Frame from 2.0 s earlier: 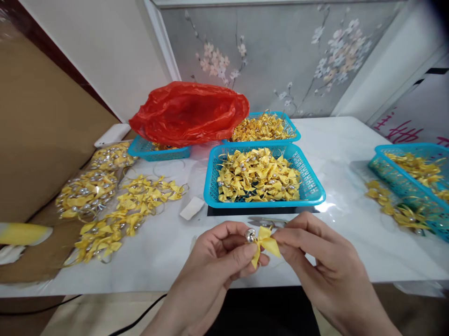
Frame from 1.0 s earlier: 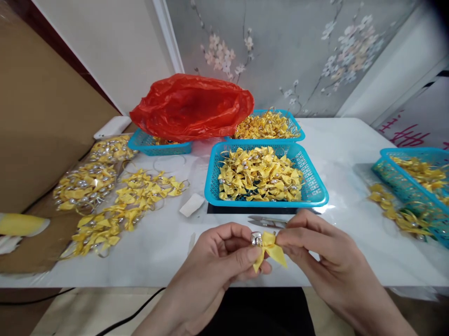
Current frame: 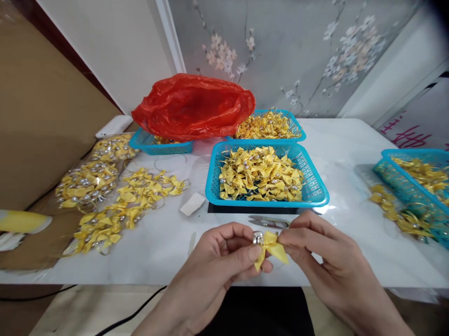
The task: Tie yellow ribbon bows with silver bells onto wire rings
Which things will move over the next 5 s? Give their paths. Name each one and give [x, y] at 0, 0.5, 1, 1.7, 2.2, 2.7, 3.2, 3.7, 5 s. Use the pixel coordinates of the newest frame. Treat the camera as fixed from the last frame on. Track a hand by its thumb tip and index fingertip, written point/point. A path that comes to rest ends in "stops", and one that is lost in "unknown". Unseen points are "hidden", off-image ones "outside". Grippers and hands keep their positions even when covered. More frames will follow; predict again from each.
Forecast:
yellow ribbon bow with silver bell and wire ring: [267, 245] [266, 244] [257, 238] [266, 238] [269, 248] [270, 253] [271, 257] [261, 241] [233, 212]
left hand: [270, 245]/[260, 240] [268, 242]/[260, 238] [257, 241]/[251, 232] [270, 240]/[259, 233] [273, 250]/[263, 243] [275, 256]/[260, 251] [277, 259]/[263, 254] [272, 253]/[255, 240] [230, 218]/[229, 217]
right hand: [288, 240]/[276, 249] [287, 238]/[278, 247] [295, 241]/[274, 242] [299, 241]/[276, 243] [281, 240]/[269, 249] [285, 240]/[266, 249] [275, 246]/[272, 259] [286, 248]/[268, 242] unknown

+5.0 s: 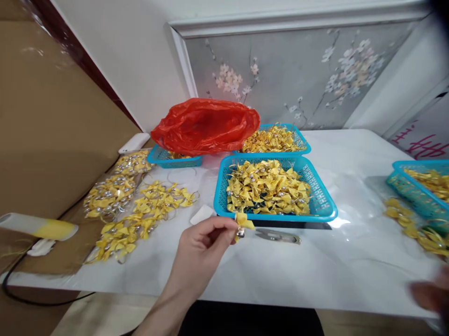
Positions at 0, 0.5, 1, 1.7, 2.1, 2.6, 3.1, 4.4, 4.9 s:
yellow ribbon bow with silver bell and wire ring: [241, 224] [251, 238] [256, 243] [257, 244] [254, 244] [254, 246] [254, 244] [244, 232] [260, 249]
left hand: [239, 231]/[238, 229] [249, 256]/[249, 244] [255, 258]/[253, 249] [260, 262]/[254, 251] [260, 259]/[253, 253] [258, 256]/[257, 256] [257, 254]/[258, 256] [236, 238]/[241, 235] [249, 253]/[255, 246]

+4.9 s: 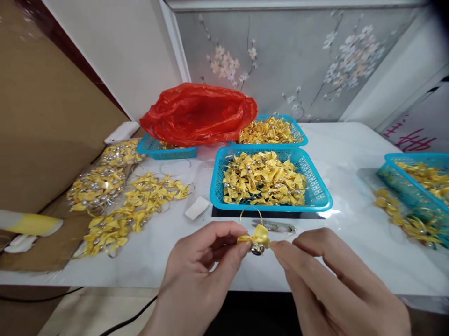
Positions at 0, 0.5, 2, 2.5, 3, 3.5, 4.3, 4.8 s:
yellow ribbon bow with silver bell and wire ring: [257, 239] [258, 240] [265, 243] [267, 246] [268, 244] [263, 246] [263, 262] [263, 268]
left hand: [247, 244]/[253, 236] [246, 243]/[252, 250] [246, 245]/[263, 259] [243, 251]/[260, 267] [248, 250]/[264, 268] [244, 246]/[258, 253] [260, 255]/[259, 248] [260, 258]/[273, 264]
right hand: [286, 254]/[269, 251] [287, 258]/[271, 253] [281, 254]/[272, 259] [278, 256]/[273, 264] [272, 251]/[267, 263] [272, 252]/[280, 252] [260, 238]/[264, 247] [315, 204]/[324, 205]

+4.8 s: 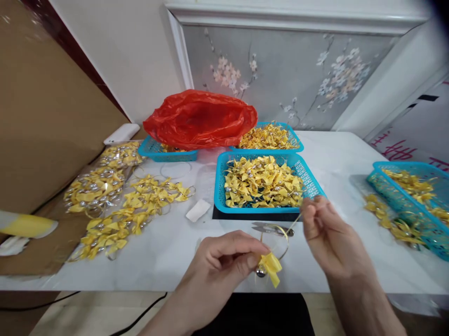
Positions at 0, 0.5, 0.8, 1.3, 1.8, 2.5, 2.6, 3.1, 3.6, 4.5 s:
yellow ribbon bow with silver bell and wire ring: [269, 263] [271, 267] [279, 265] [275, 267] [273, 263] [268, 258] [269, 259] [268, 260] [264, 261] [263, 260]
left hand: [265, 255]/[277, 259] [272, 264]/[274, 264] [268, 257]/[285, 261] [287, 284]/[287, 259] [276, 275]/[271, 260] [276, 271]/[268, 256] [278, 275]/[269, 259] [277, 271]/[268, 258] [275, 274]/[269, 268] [272, 270]/[267, 263]
right hand: [314, 205]/[322, 207] [390, 215]/[409, 225] [295, 257]/[288, 276] [280, 250]/[287, 281] [293, 243]/[280, 245] [303, 264]/[283, 263] [299, 260]/[279, 263] [297, 263]/[281, 264] [289, 255]/[279, 267] [289, 251]/[273, 262]

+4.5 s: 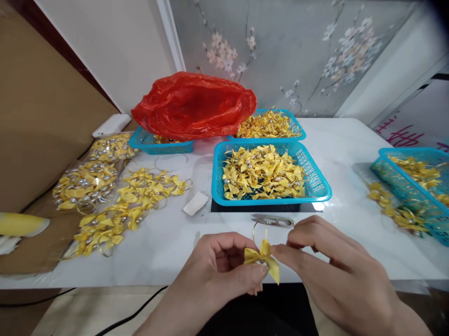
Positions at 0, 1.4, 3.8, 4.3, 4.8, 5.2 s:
yellow ribbon bow with silver bell and wire ring: [263, 257] [260, 257] [249, 254] [271, 256] [267, 261] [262, 262]
left hand: [273, 267]/[268, 259] [267, 266]/[263, 258] [249, 244]/[244, 259] [263, 240]/[269, 258] [278, 275]/[274, 253] [273, 276]/[272, 259]

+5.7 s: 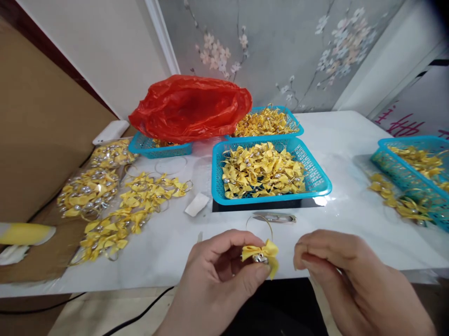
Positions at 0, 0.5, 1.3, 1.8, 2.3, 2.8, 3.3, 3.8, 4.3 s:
yellow ribbon bow with silver bell and wire ring: [262, 254] [262, 257] [261, 254] [262, 257] [261, 259] [264, 259] [264, 264] [274, 282] [273, 286]
left hand: [272, 263]/[265, 245] [277, 270]/[270, 252] [270, 266]/[264, 250] [273, 267]/[268, 252] [271, 271]/[264, 249] [278, 274]/[267, 256] [269, 276]/[262, 260] [275, 288]/[280, 279] [269, 285]/[283, 288]
right hand: [309, 253]/[298, 254] [298, 255]/[278, 260] [293, 255]/[277, 259] [291, 253]/[274, 256] [298, 244]/[286, 248] [281, 250]/[273, 262] [288, 253]/[274, 265] [299, 263]/[293, 282] [295, 268]/[296, 296]

